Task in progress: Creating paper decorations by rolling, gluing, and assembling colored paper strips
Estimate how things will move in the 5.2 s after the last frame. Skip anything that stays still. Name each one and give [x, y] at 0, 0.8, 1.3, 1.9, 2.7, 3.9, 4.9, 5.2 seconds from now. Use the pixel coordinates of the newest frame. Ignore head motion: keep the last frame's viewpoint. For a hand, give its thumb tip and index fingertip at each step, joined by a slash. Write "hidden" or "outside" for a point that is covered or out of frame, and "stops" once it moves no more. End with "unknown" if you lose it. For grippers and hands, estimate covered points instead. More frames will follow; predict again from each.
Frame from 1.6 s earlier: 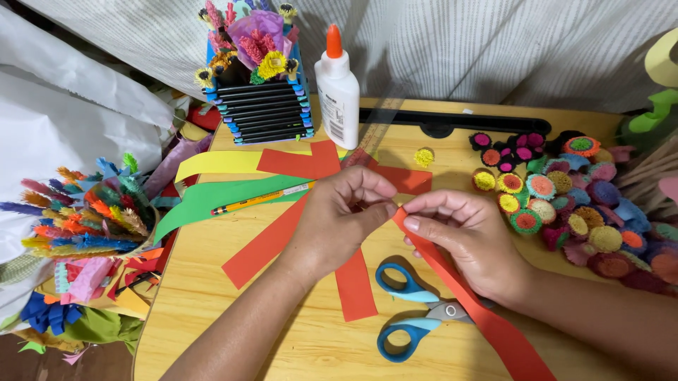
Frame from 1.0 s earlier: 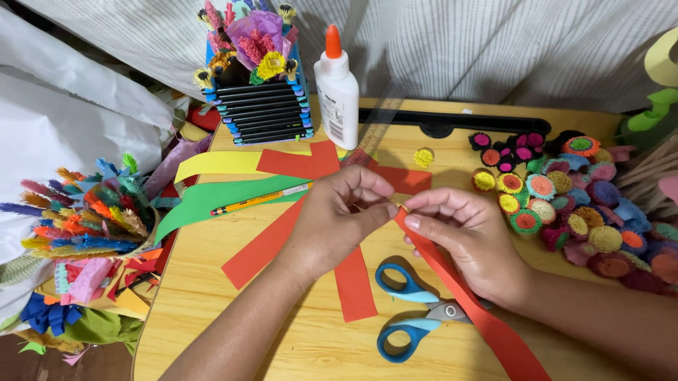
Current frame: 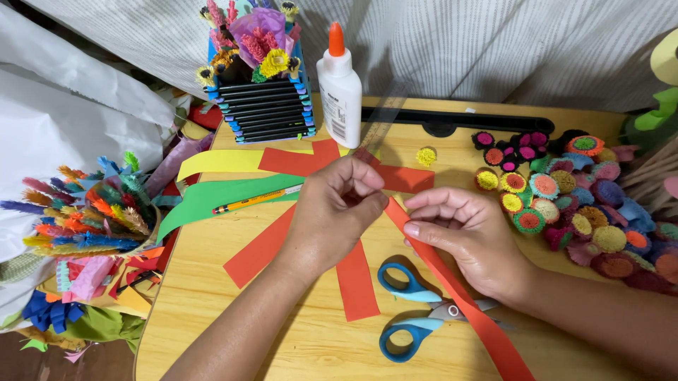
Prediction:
long red paper strip: [466, 307] [459, 305] [452, 303] [459, 304] [462, 303] [429, 246] [430, 249] [429, 240]
left hand: [380, 202]/[381, 188] [380, 203]/[381, 190] [381, 205]/[382, 188] [379, 200]/[374, 176] [374, 197]/[368, 173] [427, 220]/[425, 231] [425, 224]/[421, 235] [427, 229]/[420, 243]
right hand: [405, 233]/[405, 205] [401, 237]/[394, 207] [402, 243]/[396, 198] [405, 231]/[400, 191] [402, 236]/[402, 202] [429, 209]/[427, 168] [432, 210]/[426, 165] [433, 209]/[429, 155]

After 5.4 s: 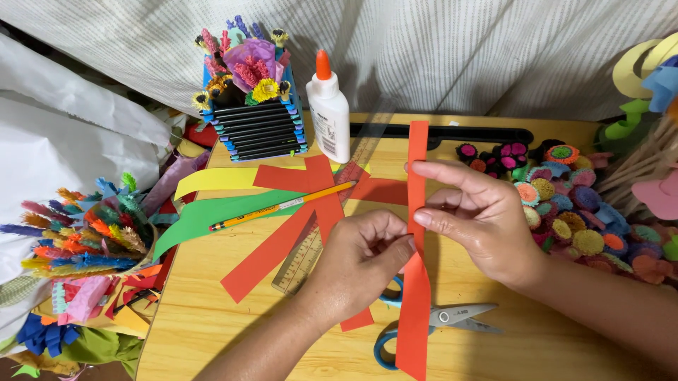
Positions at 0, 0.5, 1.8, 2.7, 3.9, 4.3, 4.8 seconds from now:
long red paper strip: [416, 250] [417, 247] [412, 234] [417, 207] [413, 204] [415, 195] [429, 180]
left hand: [414, 239]/[405, 254] [423, 235]/[402, 260] [410, 236]/[401, 258] [409, 236]/[404, 251] [407, 232]/[400, 253] [408, 229]/[411, 246] [423, 261]/[410, 268]
right hand: [419, 220]/[414, 168] [417, 220]/[418, 168] [414, 229]/[409, 212] [418, 221]/[418, 182] [414, 226]/[408, 204] [415, 223]/[410, 198] [428, 198]/[429, 168]

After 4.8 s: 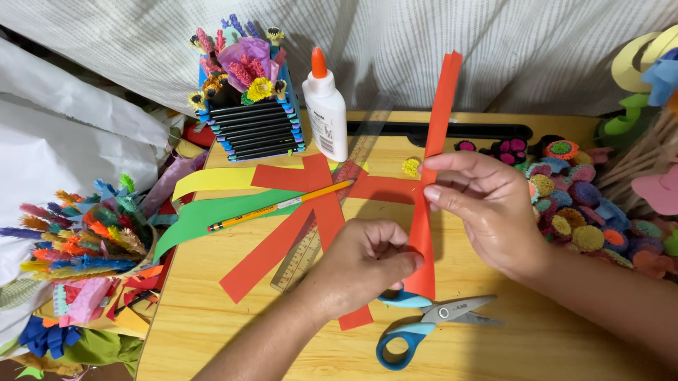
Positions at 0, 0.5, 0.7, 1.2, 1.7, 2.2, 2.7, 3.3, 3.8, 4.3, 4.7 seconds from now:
long red paper strip: [429, 177] [426, 180] [426, 181] [415, 181] [415, 181] [416, 184] [410, 166] [410, 169] [409, 169] [414, 156] [413, 157]
left hand: [423, 259]/[411, 265] [417, 265]/[408, 271] [416, 265]/[409, 273] [415, 267]/[408, 274] [415, 270]/[408, 277] [413, 271]/[410, 276] [411, 261]/[400, 271] [410, 263]/[402, 273] [412, 256]/[394, 273] [409, 254]/[396, 272] [407, 256]/[400, 273]
right hand: [427, 195]/[429, 165] [423, 206]/[424, 170] [424, 207]/[425, 173] [416, 222]/[411, 173] [416, 224]/[410, 176] [415, 223]/[410, 175] [413, 229]/[404, 184] [411, 232]/[404, 187] [412, 227]/[403, 195] [412, 226]/[405, 184] [412, 226]/[405, 184]

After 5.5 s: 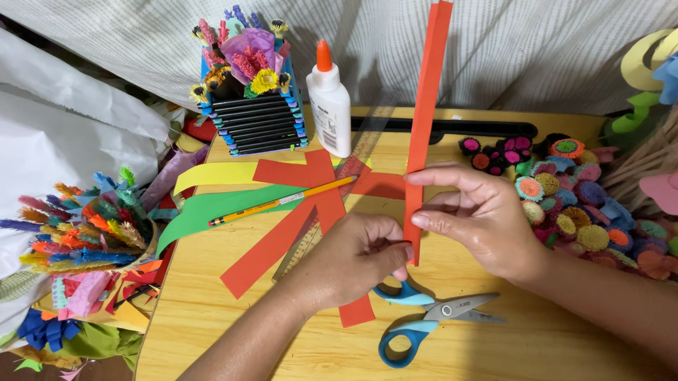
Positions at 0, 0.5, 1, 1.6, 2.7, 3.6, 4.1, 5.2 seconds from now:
long red paper strip: [421, 135] [421, 136] [418, 125] [419, 126] [419, 124] [416, 125] [411, 127] [408, 115]
left hand: [412, 249]/[406, 269] [410, 254]/[409, 269] [408, 248]/[404, 265] [410, 253]/[405, 267] [407, 249]/[409, 262] [404, 228]/[405, 256] [397, 228]/[404, 251] [409, 230]/[399, 250]
right hand: [418, 220]/[411, 180] [417, 221]/[412, 183] [415, 224]/[409, 170] [416, 224]/[411, 171] [414, 227]/[409, 163] [410, 229]/[409, 165] [409, 240]/[405, 164] [403, 252]/[403, 165]

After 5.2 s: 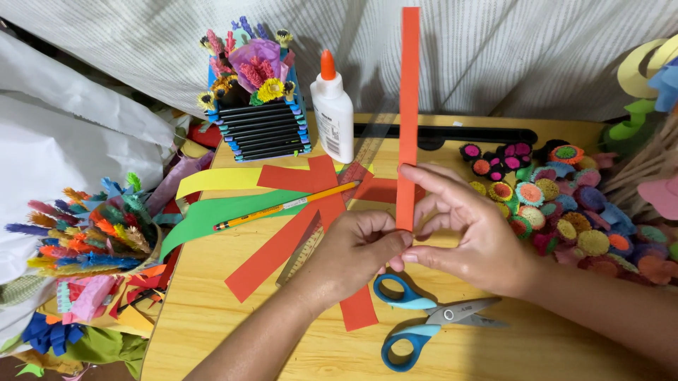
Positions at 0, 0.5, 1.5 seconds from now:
long red paper strip: [408, 124] [512, 193] [398, 165]
left hand: [409, 236]/[400, 256] [392, 232]/[387, 229] [290, 165]/[294, 170]
right hand: [403, 258]/[403, 172] [407, 244]/[407, 196] [532, 149]/[441, 143]

